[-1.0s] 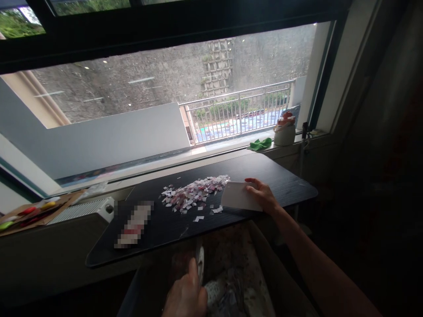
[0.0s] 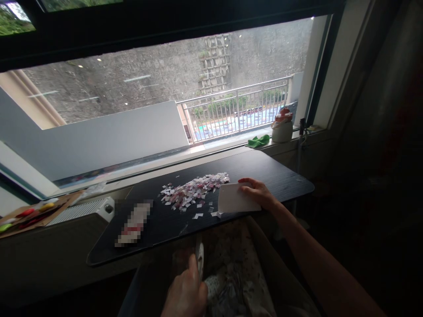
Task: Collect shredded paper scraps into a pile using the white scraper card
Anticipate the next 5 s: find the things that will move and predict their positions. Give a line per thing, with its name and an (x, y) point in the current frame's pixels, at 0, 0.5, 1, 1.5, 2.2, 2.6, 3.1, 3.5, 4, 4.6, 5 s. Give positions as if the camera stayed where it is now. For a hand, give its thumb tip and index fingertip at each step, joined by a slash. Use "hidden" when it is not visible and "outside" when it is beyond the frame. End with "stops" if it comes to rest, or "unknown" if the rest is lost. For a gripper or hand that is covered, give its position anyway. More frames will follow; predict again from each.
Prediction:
white scraper card: (237, 198) (238, 198) (238, 198) (235, 199) (233, 197) (221, 194) (217, 200) (216, 200) (213, 204) (217, 203) (222, 202)
right hand: (242, 188)/(238, 182) (242, 189)/(238, 183) (243, 188)/(238, 183) (240, 190)/(236, 184) (242, 193)/(238, 174) (228, 188)/(229, 181) (225, 192)/(224, 183) (223, 192)/(222, 184) (220, 194)/(217, 187) (226, 194)/(221, 185) (232, 192)/(226, 183)

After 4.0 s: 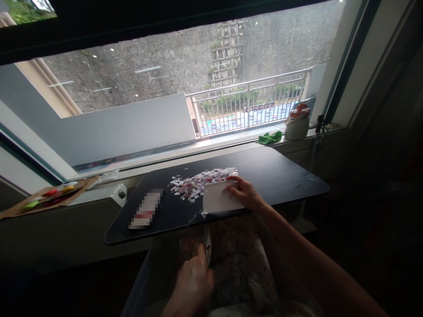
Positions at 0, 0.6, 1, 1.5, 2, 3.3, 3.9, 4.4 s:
white scraper card: (221, 197) (226, 196) (231, 196) (226, 195) (240, 195) (238, 181) (233, 190) (231, 199)
clear plastic bin with center handle: (208, 264) (209, 264) (209, 264) (210, 263) (211, 264) (225, 266) (229, 268) (231, 270)
left hand: (205, 271)/(202, 248) (205, 270)/(202, 247) (205, 269)/(202, 246) (207, 271)/(203, 246) (207, 273)/(203, 247) (232, 268)/(233, 269) (239, 275)/(237, 270) (246, 277)/(238, 267)
right hand: (229, 188)/(226, 180) (236, 188)/(231, 179) (242, 187)/(236, 178) (237, 188)/(230, 178) (249, 188)/(246, 178) (248, 173)/(246, 167) (243, 181)/(241, 174) (238, 188)/(237, 182)

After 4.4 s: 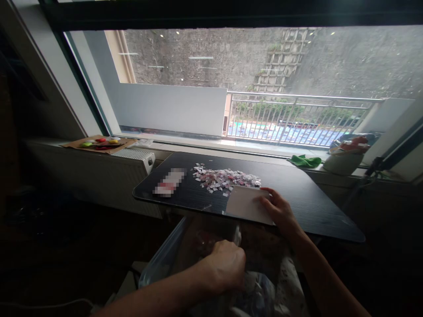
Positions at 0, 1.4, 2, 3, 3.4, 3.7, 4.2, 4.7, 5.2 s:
white scraper card: (248, 204) (247, 191) (236, 198) (255, 200) (262, 196) (250, 198) (250, 204) (255, 202) (254, 185)
clear plastic bin with center handle: (229, 267) (226, 262) (223, 258) (220, 255) (218, 252) (218, 251) (219, 245) (217, 246) (224, 244)
left hand: (242, 280)/(235, 268) (234, 272)/(231, 267) (229, 266)/(227, 264) (224, 261)/(223, 264) (217, 256)/(219, 263) (216, 257)/(220, 265) (216, 258)/(220, 261) (213, 254)/(218, 260) (220, 259)/(223, 260)
right hand: (259, 197)/(259, 190) (259, 187)/(260, 181) (247, 193)/(245, 186) (268, 196)/(265, 187) (274, 193)/(272, 184) (261, 195)/(259, 187) (261, 198)/(258, 191) (268, 197)/(264, 189) (266, 188)/(264, 187)

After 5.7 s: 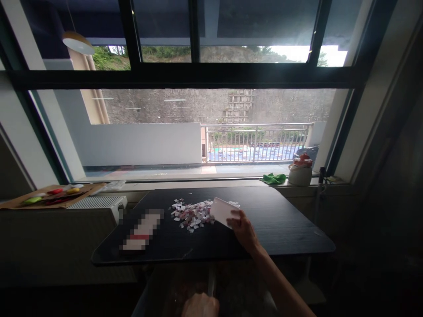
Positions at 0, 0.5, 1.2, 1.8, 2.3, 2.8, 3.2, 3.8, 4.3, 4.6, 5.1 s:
white scraper card: (225, 212) (225, 215) (229, 215) (229, 220) (228, 223) (226, 224) (224, 224) (223, 225) (228, 221) stops
clear plastic bin with center handle: (211, 293) (211, 295) (209, 303) (208, 311) (208, 313) stops
left hand: (211, 316)/outside outside outside outside outside outside stops
right hand: (231, 219)/(230, 213) (235, 220)/(234, 214) (239, 221)/(238, 215) (241, 221)/(239, 216) (241, 222)/(238, 217) (239, 222)/(236, 211) (236, 223)/(233, 211) (235, 224)/(233, 212) (239, 222)/(237, 211) stops

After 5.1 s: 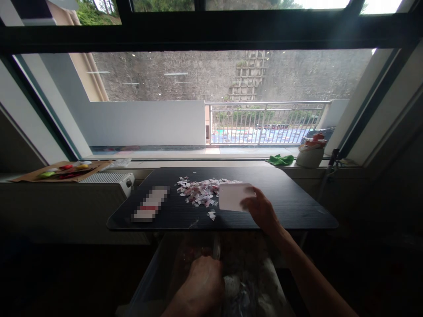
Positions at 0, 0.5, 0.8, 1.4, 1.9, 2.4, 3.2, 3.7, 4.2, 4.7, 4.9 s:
white scraper card: (236, 197) (225, 198) (231, 201) (234, 206) (231, 207) (225, 205) (229, 203) (235, 206) (245, 206) (220, 208) (240, 210)
right hand: (247, 200)/(245, 188) (239, 200)/(232, 186) (244, 202)/(238, 188) (246, 207)/(245, 196) (243, 209)/(244, 198) (241, 210)/(236, 198) (242, 206)/(237, 194) (249, 211)/(245, 199) (257, 209)/(253, 198) (234, 211)/(228, 198) (256, 213)/(249, 201)

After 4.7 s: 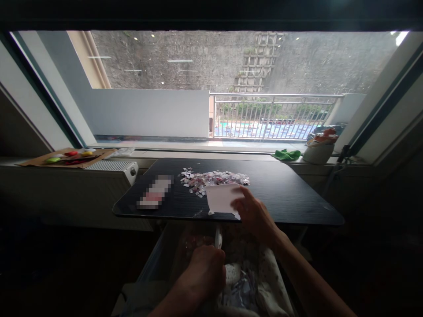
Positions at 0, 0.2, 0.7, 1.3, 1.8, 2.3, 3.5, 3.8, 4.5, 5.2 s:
white scraper card: (224, 199) (244, 202) (265, 200) (263, 207) (258, 210) (229, 202) (224, 208) (233, 203) (238, 188) (231, 196)
right hand: (239, 203)/(232, 190) (261, 206)/(255, 194) (278, 204)/(278, 199) (277, 210)/(275, 203) (272, 212)/(269, 205) (242, 206)/(243, 202) (237, 209)/(237, 205) (246, 205)/(245, 199) (248, 191)/(249, 187) (243, 199)/(242, 193)

